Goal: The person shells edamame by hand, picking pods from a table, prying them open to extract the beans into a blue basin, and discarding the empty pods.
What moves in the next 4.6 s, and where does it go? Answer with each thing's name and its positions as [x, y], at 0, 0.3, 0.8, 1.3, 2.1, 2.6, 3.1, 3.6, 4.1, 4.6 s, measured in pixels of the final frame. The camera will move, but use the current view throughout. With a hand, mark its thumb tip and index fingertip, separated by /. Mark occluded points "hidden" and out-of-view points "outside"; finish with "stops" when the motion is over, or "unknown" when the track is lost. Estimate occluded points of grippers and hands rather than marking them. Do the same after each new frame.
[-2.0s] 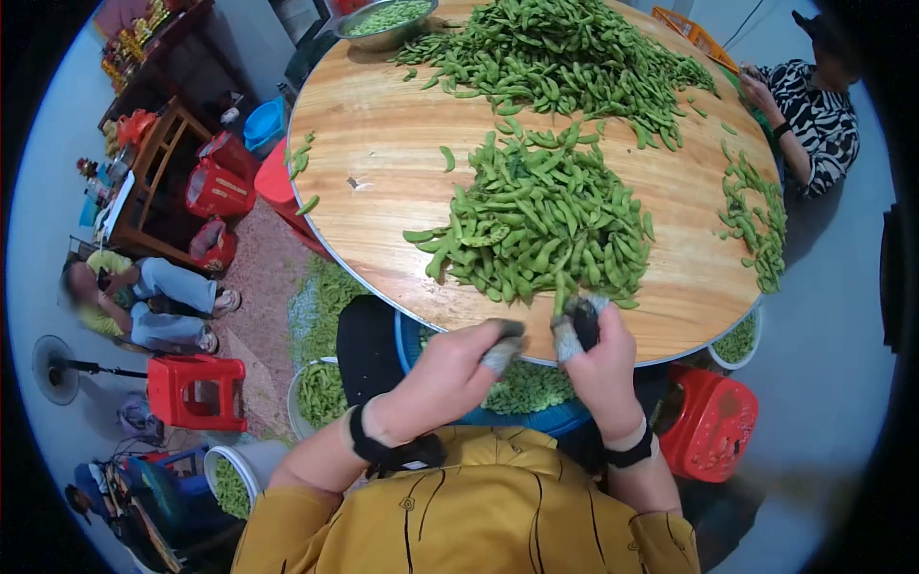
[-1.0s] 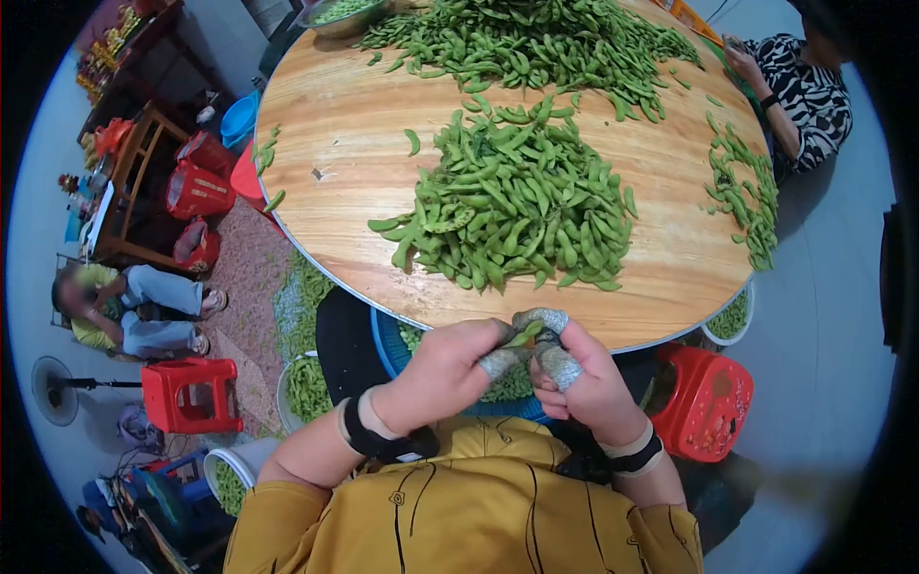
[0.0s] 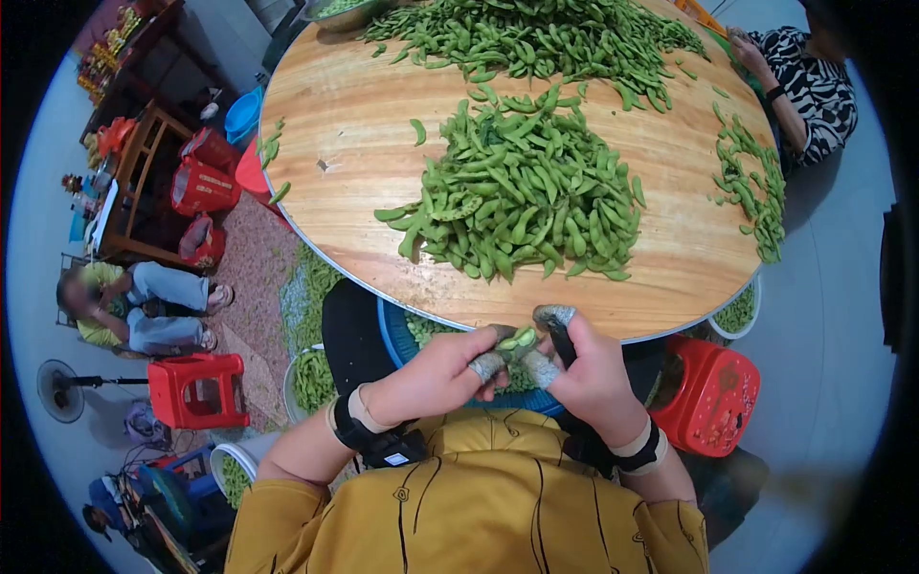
green edamame pod: [518, 340] [503, 349] [496, 363] [501, 386] hidden hidden hidden hidden hidden hidden
green edamame pod: hidden hidden hidden hidden hidden [507, 290] [520, 310] [516, 362] [491, 380] hidden
left hand: [498, 356]/[512, 359] [480, 368]/[501, 364] [469, 382]/[471, 383] [493, 407]/[489, 415] [501, 347]/[516, 344] [493, 309]/[503, 304] [500, 336]/[506, 323] [494, 353]/[508, 365] [480, 388]/[473, 400] [426, 375]/[427, 352]
right hand: [539, 355]/[545, 322] [537, 383]/[546, 354] [538, 392]/[543, 373] [502, 392]/[506, 389] [514, 325]/[513, 308] [546, 323]/[531, 287] [552, 345]/[529, 300] [526, 377]/[521, 345] [512, 399]/[515, 379] [517, 308]/[523, 291]

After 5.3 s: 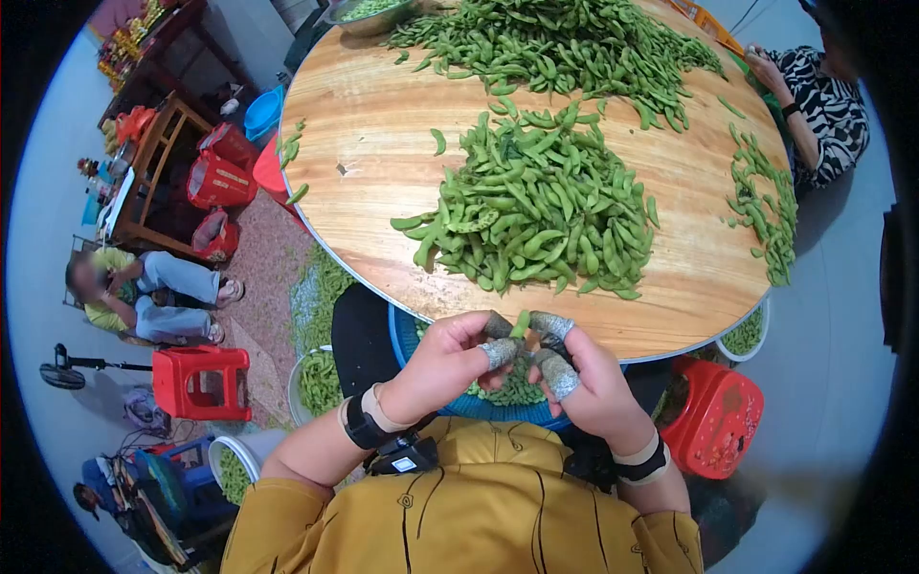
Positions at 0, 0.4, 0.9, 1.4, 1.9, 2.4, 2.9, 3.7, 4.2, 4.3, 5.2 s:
green edamame pod: [521, 326] [535, 337] [530, 346] [534, 363] [524, 390] [513, 385] [522, 394] hidden hidden hidden hidden
green edamame pod: hidden hidden hidden hidden hidden hidden hidden hidden [546, 299] [550, 310] [546, 342]
left hand: [512, 350]/[521, 344] [515, 352]/[522, 343] [509, 353]/[502, 348] [508, 377]/[518, 376] [488, 401]/[511, 402] [480, 383]/[482, 384] [502, 395]/[512, 408] [425, 382]/[420, 371] [537, 320]/[552, 311] [536, 336]/[552, 328] [518, 362]/[522, 346]
right hand: [548, 368]/[530, 323] [552, 367]/[528, 328] [544, 373]/[522, 340] [538, 376]/[548, 346] [533, 397]/[544, 381] [546, 411]/[555, 392] [534, 389]/[533, 388] [617, 290]/[629, 273] [579, 346]/[580, 316] [577, 358]/[569, 314] [556, 367]/[536, 335]

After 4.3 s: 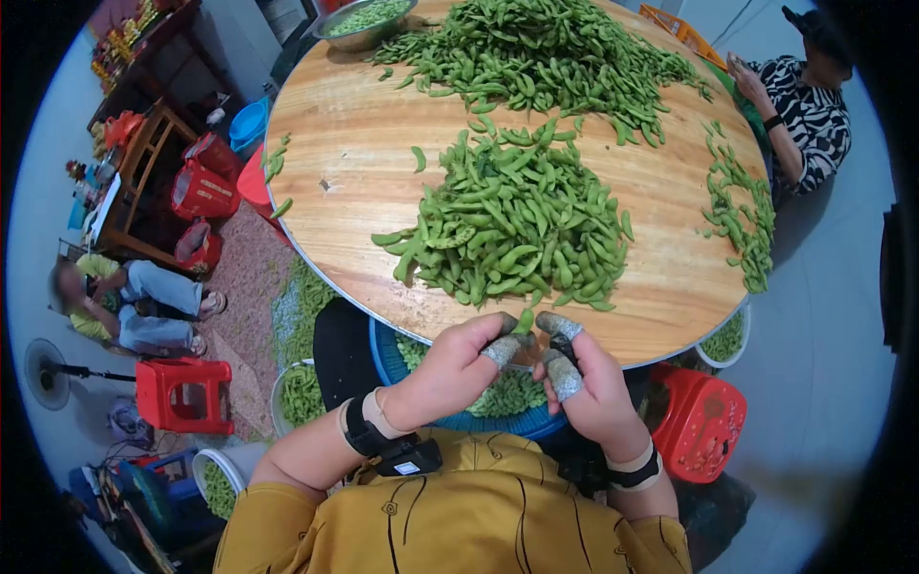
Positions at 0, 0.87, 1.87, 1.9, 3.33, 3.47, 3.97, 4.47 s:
green edamame pod: [526, 321] [522, 352] [494, 379] [491, 374] hidden hidden hidden hidden
green edamame pod: hidden hidden hidden hidden hidden [584, 304] [523, 345] [513, 366]
left hand: [512, 347]/[527, 339] [496, 372]/[499, 356] [467, 393]/[492, 392] [465, 388]/[487, 387] [358, 347]/[351, 311] [464, 357]/[477, 324] [507, 362]/[519, 358] [496, 367]/[504, 378]
right hand: [552, 367]/[544, 325] [532, 376]/[513, 346] [510, 399]/[525, 376] [513, 403]/[526, 380] [600, 293]/[602, 282] [582, 329]/[583, 317] [541, 375]/[527, 337] [526, 387]/[507, 356]

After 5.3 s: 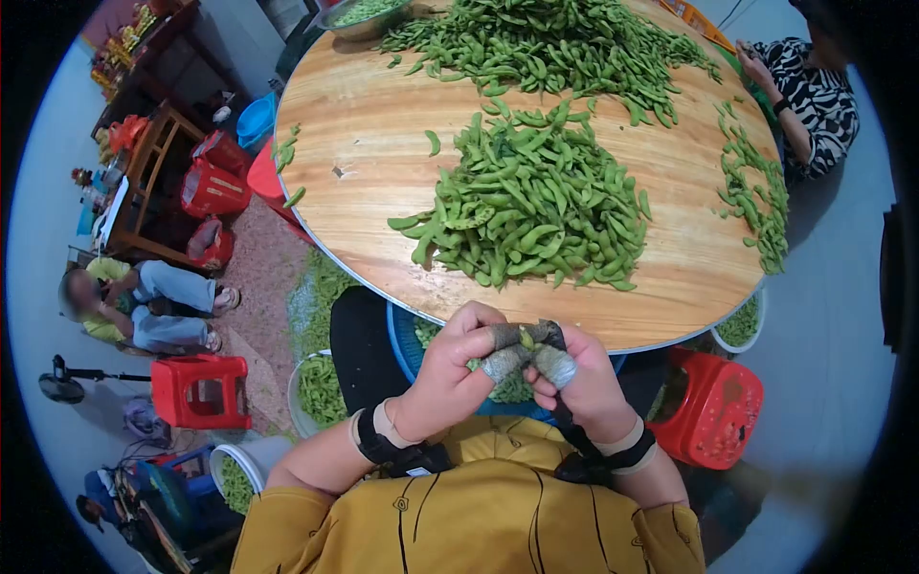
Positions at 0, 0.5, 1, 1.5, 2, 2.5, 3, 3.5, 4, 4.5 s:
green edamame pod: [527, 339] [525, 331] [527, 344] [524, 366] hidden hidden hidden hidden hidden hidden
green edamame pod: hidden hidden hidden hidden hidden [553, 303] [534, 327] [528, 339] [526, 340] [530, 360]
left hand: [509, 359]/[522, 335] [506, 348]/[521, 333] [508, 358]/[510, 350] [515, 360]/[516, 371] [351, 391]/[350, 379] [546, 326]/[576, 325] [524, 350]/[538, 339] [502, 350]/[510, 336] [517, 363]/[518, 344] [494, 380]/[515, 370]
right hand: [533, 351]/[521, 348] [547, 376]/[545, 335] [546, 367]/[523, 335] [533, 377]/[535, 358] [593, 270]/[605, 259] [554, 365]/[560, 349] [552, 366]/[540, 318] [547, 362]/[525, 326] [546, 365]/[525, 328] [537, 372]/[548, 343]

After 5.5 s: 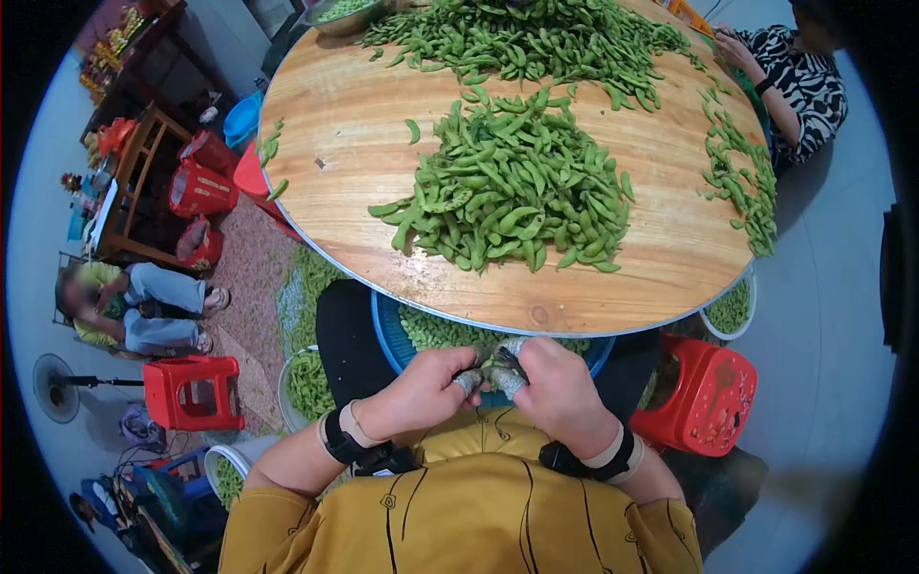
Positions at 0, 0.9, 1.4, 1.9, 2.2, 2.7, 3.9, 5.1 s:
green edamame pod: hidden [530, 265] [508, 316] [511, 318] [510, 325] [513, 352] hidden hidden
green edamame pod: hidden hidden hidden hidden hidden hidden [547, 279] [518, 309]
left hand: [466, 382]/[484, 381] [368, 354]/[372, 333] [498, 345]/[513, 324] [490, 341]/[507, 324] [493, 332]/[494, 336] [496, 342]/[503, 357] [453, 319]/[465, 296] [499, 329]/[506, 323]
right hand: [515, 384]/[518, 359] [540, 287]/[548, 268] [518, 345]/[527, 320] [534, 349]/[517, 301] [530, 355]/[510, 317] [516, 367]/[519, 341] [553, 299]/[553, 283] [535, 340]/[513, 305]

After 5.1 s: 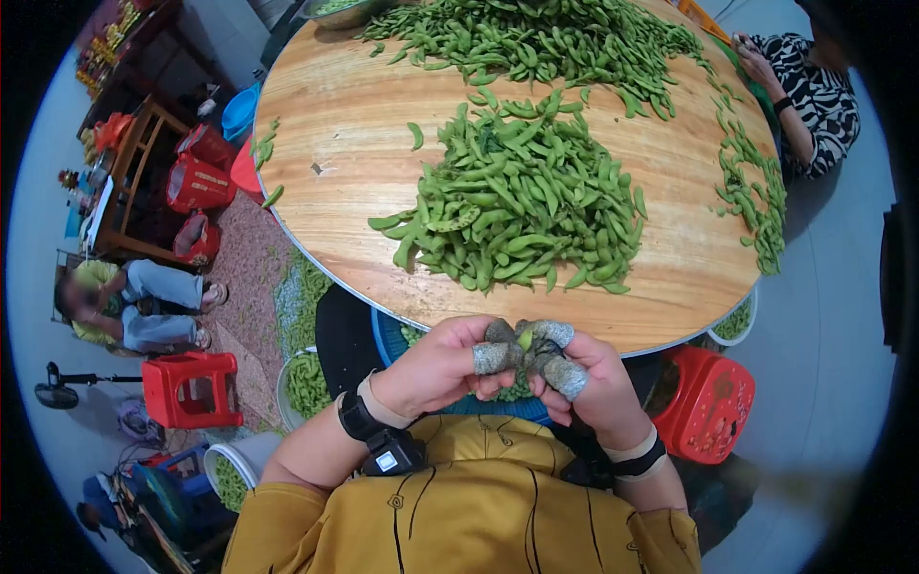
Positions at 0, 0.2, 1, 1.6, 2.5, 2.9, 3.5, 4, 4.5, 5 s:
green edamame pod: [526, 339] [514, 352] [518, 363] [516, 387] hidden hidden hidden hidden hidden hidden
green edamame pod: hidden hidden hidden hidden hidden hidden [491, 338] [509, 352] [499, 369] [502, 368]
left hand: [506, 359]/[513, 353] [514, 365]/[516, 356] [512, 387]/[523, 379] [511, 395]/[515, 399] [458, 381]/[470, 366] [309, 384]/[307, 372] [486, 355]/[502, 360] [495, 368]/[504, 366] [494, 390]/[494, 373] [487, 364]/[501, 381]
right hand: [542, 370]/[521, 333] [541, 382]/[517, 342] [535, 372]/[534, 350] [525, 404]/[520, 384] [570, 305]/[579, 290] [562, 265]/[574, 248] [527, 374]/[524, 337] [533, 382]/[513, 340] [525, 390]/[502, 364] [525, 389]/[509, 368]

